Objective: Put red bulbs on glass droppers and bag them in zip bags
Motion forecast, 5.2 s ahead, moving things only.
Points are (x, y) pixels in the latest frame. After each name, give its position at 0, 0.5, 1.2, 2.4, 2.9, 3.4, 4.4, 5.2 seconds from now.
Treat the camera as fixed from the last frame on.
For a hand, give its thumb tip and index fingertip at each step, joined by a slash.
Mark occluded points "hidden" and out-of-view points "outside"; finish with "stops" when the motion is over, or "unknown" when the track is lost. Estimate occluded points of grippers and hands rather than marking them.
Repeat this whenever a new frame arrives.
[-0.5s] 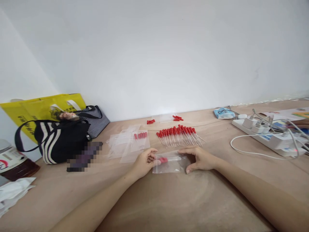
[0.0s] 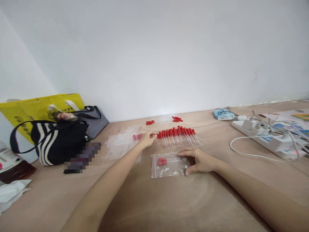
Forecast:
glass dropper with red bulb: (158, 139) (155, 138) (141, 157) (169, 159) hidden hidden hidden hidden
glass dropper with red bulb: hidden hidden (162, 141) (162, 141) (161, 139) (160, 145) (156, 166) (166, 167)
left hand: (157, 137)/(157, 137) (153, 127)/(152, 126) (133, 148)/(132, 147) (155, 162)/(152, 161) (162, 132)/(160, 132) unknown

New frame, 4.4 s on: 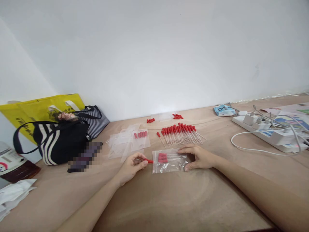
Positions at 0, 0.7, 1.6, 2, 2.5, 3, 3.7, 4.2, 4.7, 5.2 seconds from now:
clear zip bag: (169, 161) (170, 161) (169, 161) (170, 162) (169, 162) (169, 160) (170, 161) (172, 165) (170, 164) (154, 151)
glass dropper with red bulb: (157, 163) (167, 164) hidden hidden hidden hidden hidden hidden hidden hidden
glass dropper with red bulb: (161, 139) (161, 139) (154, 137) (142, 156) (149, 164) (148, 164) (167, 165) hidden hidden hidden
left hand: (149, 162)/(146, 160) (159, 168)/(156, 162) (152, 127)/(152, 126) (137, 147)/(135, 144) (146, 160)/(144, 157) (143, 167)/(143, 165) (159, 170)/(155, 166) (165, 175)/(155, 169) (160, 163)/(153, 154) (144, 138)/(148, 140)
right hand: (187, 173)/(176, 153) (187, 173)/(176, 153) (187, 173)/(176, 153) (187, 172)/(176, 154) (187, 172)/(176, 154) (186, 173)/(176, 153) (186, 173)/(176, 154) (187, 174)/(176, 154) (183, 175)/(173, 155) (183, 178)/(172, 156)

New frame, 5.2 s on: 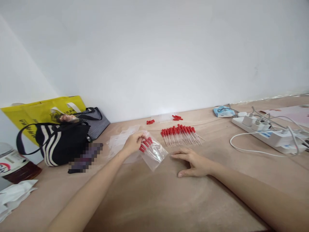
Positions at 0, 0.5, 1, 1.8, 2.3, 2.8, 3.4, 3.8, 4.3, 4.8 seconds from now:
clear zip bag: (153, 152) (150, 140) stops
clear zip bag: hidden (130, 150) (131, 153) (162, 171) (165, 171) (164, 170) (165, 166) stops
glass dropper with red bulb: hidden hidden hidden hidden hidden hidden hidden (189, 131) (188, 130) (183, 148)
left hand: (144, 139)/(148, 141) (139, 135)/(143, 132) (130, 152)/(128, 146) (160, 175)/(163, 161) (164, 183)/(168, 161) (161, 180)/(163, 156) (162, 176)/(166, 157) stops
right hand: (181, 180)/(171, 157) (181, 180)/(171, 159) (182, 180)/(171, 159) (182, 180)/(171, 160) (182, 186)/(171, 170) (184, 198)/(167, 180) (185, 132)/(185, 133) (180, 125)/(182, 127) (190, 118)/(190, 120) (189, 137)/(191, 140)

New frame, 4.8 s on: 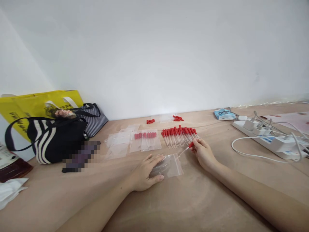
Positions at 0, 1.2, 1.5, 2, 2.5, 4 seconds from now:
glass dropper with red bulb: (185, 150) (168, 163) stops
glass dropper with red bulb: hidden hidden (186, 133) (192, 132) (189, 146) (168, 161)
left hand: (163, 177)/(166, 158) (157, 177)/(162, 165) (157, 175)/(163, 164) (156, 176)/(161, 165) (157, 175)/(160, 159) (156, 176)/(161, 162)
right hand: (192, 139)/(193, 141) (181, 147)/(181, 149) (180, 126)/(181, 127) (191, 122)/(192, 124) (196, 136)/(199, 139) (185, 126)/(187, 129)

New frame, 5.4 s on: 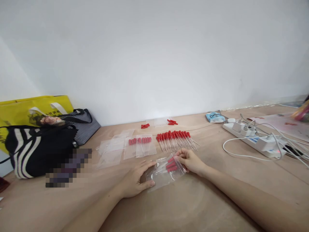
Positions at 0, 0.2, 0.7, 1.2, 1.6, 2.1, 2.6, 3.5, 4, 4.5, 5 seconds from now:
glass dropper with red bulb: hidden hidden (173, 137) (189, 146) (177, 155) (165, 166) hidden hidden hidden hidden hidden
glass dropper with red bulb: hidden hidden hidden hidden hidden hidden (183, 139) (182, 135) (180, 150) (169, 159) (165, 163)
right hand: (172, 158)/(174, 160) (173, 159)/(175, 163) (168, 132)/(169, 133) (193, 132)/(195, 135) (184, 146)/(186, 149) (171, 159)/(170, 160) (178, 137)/(177, 138) (184, 126)/(185, 128) (186, 141)/(188, 144) (175, 154)/(176, 154) (168, 156)/(169, 160)

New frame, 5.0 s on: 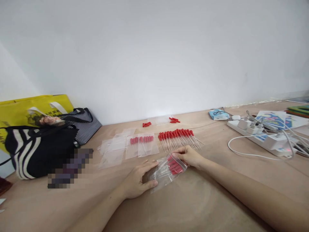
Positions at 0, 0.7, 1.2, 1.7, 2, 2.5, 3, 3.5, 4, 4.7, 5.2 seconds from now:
clear zip bag: (167, 171) (166, 169) (167, 170) (159, 172) (139, 146) stops
clear zip bag: hidden (111, 158) (111, 158) (111, 158) (111, 158) (111, 158) (102, 171) (169, 175) (170, 174) (171, 171) (172, 171)
left hand: (157, 183)/(160, 163) (157, 181)/(161, 164) (156, 173)/(159, 162) (165, 165)/(163, 160) (143, 140)/(137, 139) (115, 146)/(100, 145) (109, 159)/(104, 154) (170, 165)/(169, 155) (165, 186)/(169, 166) (162, 182)/(165, 163) (161, 183)/(163, 164)
right hand: (171, 155)/(172, 159) (174, 152)/(176, 159) (175, 162)/(177, 161) (173, 158)/(173, 157) (175, 157)/(174, 153) (175, 158)/(174, 153) (175, 159)/(174, 154) (180, 156)/(180, 159) (186, 178)/(180, 175) (193, 182)/(182, 175) (191, 131)/(192, 133)

